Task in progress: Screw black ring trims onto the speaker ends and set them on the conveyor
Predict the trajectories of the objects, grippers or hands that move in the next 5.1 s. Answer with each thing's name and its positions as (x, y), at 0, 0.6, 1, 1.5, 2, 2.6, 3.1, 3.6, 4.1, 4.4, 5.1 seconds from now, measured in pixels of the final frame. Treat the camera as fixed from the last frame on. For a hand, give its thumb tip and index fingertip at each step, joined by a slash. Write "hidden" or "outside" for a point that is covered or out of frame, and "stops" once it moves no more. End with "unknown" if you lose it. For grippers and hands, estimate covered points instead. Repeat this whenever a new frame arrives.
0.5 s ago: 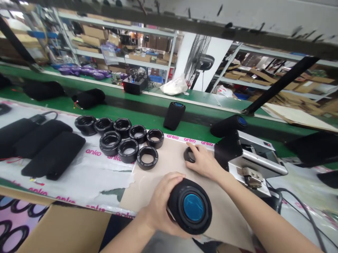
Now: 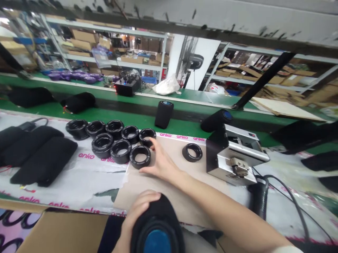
black cylindrical speaker with blue end: (156, 228) (136, 208) (154, 181) (167, 181) (169, 183) (166, 186) (161, 181) (165, 181) (178, 183) (178, 182) (178, 180)
black ring trim: (140, 155) (167, 154) (176, 149) (182, 155) (183, 155) (183, 155) (183, 155) (180, 158) (214, 168) (218, 180) (179, 178)
black ring trim: (141, 159) (166, 157) (175, 152) (181, 157) stops
black corded electric screwdriver: (258, 199) (258, 199) (258, 199) (258, 199) (258, 199) (256, 204) outside (181, 154) (265, 178) (268, 194) (203, 170)
left hand: (145, 214)/(151, 196) (140, 209)/(132, 183) (163, 193)/(146, 163) (176, 200)/(159, 161) (175, 200)/(165, 162) (171, 202)/(154, 174) (170, 195)/(150, 160) (173, 197)/(156, 162) (185, 211)/(184, 158) (182, 206)/(188, 165) (184, 205)/(172, 153)
right hand: (139, 172)/(148, 138) (163, 168)/(172, 143) (172, 162)/(182, 140) (182, 177)/(189, 152) (216, 203)/(214, 193) (255, 198)/(272, 191) outside/(335, 204) (184, 164)/(182, 151) (228, 181)/(237, 167) (232, 193)/(243, 181) (192, 199)/(189, 162)

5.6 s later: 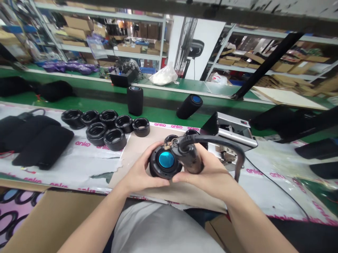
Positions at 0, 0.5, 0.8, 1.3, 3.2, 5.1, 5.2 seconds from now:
black cylindrical speaker with blue end: (165, 163) (166, 166) (165, 168) (174, 166) (191, 165) (192, 164) (194, 164)
black ring trim: (165, 161) (166, 164) (167, 166) (177, 165) (201, 164) stops
black corded electric screwdriver: (187, 155) (187, 159) (192, 157) outside hidden hidden hidden
left hand: (168, 184)/(161, 142) (175, 187)/(163, 145) (178, 185)/(165, 148) (186, 177)/(180, 148) (213, 180)/(200, 148) (217, 186)/(197, 154) (218, 188)/(199, 148)
right hand: (171, 175)/(176, 150) (170, 177)/(176, 154) (176, 178)/(180, 149) outside unknown

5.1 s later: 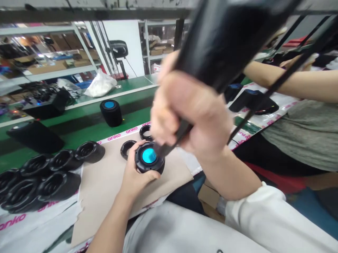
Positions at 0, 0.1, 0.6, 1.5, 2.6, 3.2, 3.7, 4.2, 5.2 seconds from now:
black cylindrical speaker with blue end: (149, 159) (150, 159) (149, 160) (155, 159) (75, 126) (73, 119) stops
black cylindrical speaker with blue end: hidden hidden hidden hidden hidden (25, 184) (22, 198) (124, 186) (125, 183)
black ring trim: (128, 149) (128, 149) (128, 149) (128, 149) (128, 149) (128, 149) (128, 149) (128, 151) (118, 161)
black corded electric screwdriver: (217, 60) (220, 60) (184, 99) (110, 65) hidden (219, 141) (131, 143) (135, 138) (142, 157)
left hand: (163, 170)/(147, 149) (162, 172)/(145, 143) (162, 171)/(143, 143) (165, 176)/(146, 138) (68, 105)/(62, 106) unknown
right hand: (165, 64)/(170, 84) (170, 75)/(181, 90) (166, 99)/(176, 106) (61, 123)/(99, 118) unknown

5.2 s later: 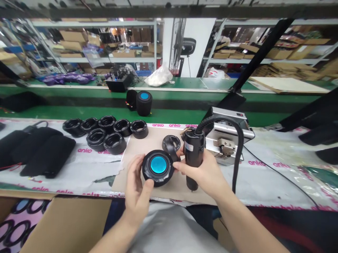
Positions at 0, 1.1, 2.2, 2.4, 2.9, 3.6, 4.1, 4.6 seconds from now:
black cylindrical speaker with blue end: (157, 168) (142, 159) (168, 167) (169, 166) (171, 166) (172, 165) (173, 165) (170, 167)
black ring trim: (171, 148) (171, 142) (167, 166) (169, 165) (172, 164) (173, 163) (173, 163) (170, 165)
black corded electric screwdriver: (193, 156) (191, 148) (199, 173) (209, 153) (193, 170) (200, 157) (199, 157) (187, 159)
left hand: (153, 181)/(140, 156) (157, 170)/(133, 142) (177, 190)/(163, 142) (180, 186)/(160, 140) (190, 185)/(161, 142) (187, 182)/(157, 138) (187, 183)/(162, 141) (189, 200)/(167, 141)
right hand: (173, 162)/(178, 153) (170, 155)/(177, 145) (183, 171)/(178, 162) (183, 169)/(188, 150) (173, 181)/(184, 160) (182, 177)/(180, 153) (179, 180)/(177, 144) (179, 177)/(176, 150)

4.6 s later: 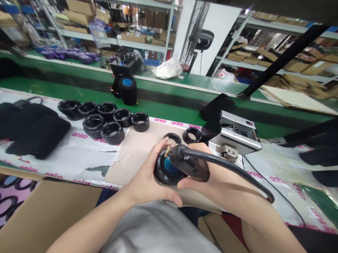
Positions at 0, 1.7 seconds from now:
black corded electric screwdriver: (189, 162) outside
left hand: (186, 207)/(170, 140) (181, 180)/(179, 148)
right hand: (177, 180)/(178, 151) outside

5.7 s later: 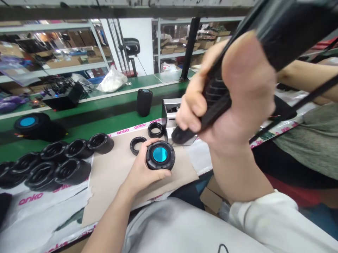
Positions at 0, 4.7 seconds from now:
black cylindrical speaker with blue end: (160, 156) (94, 108)
black corded electric screwdriver: (243, 63) (186, 143)

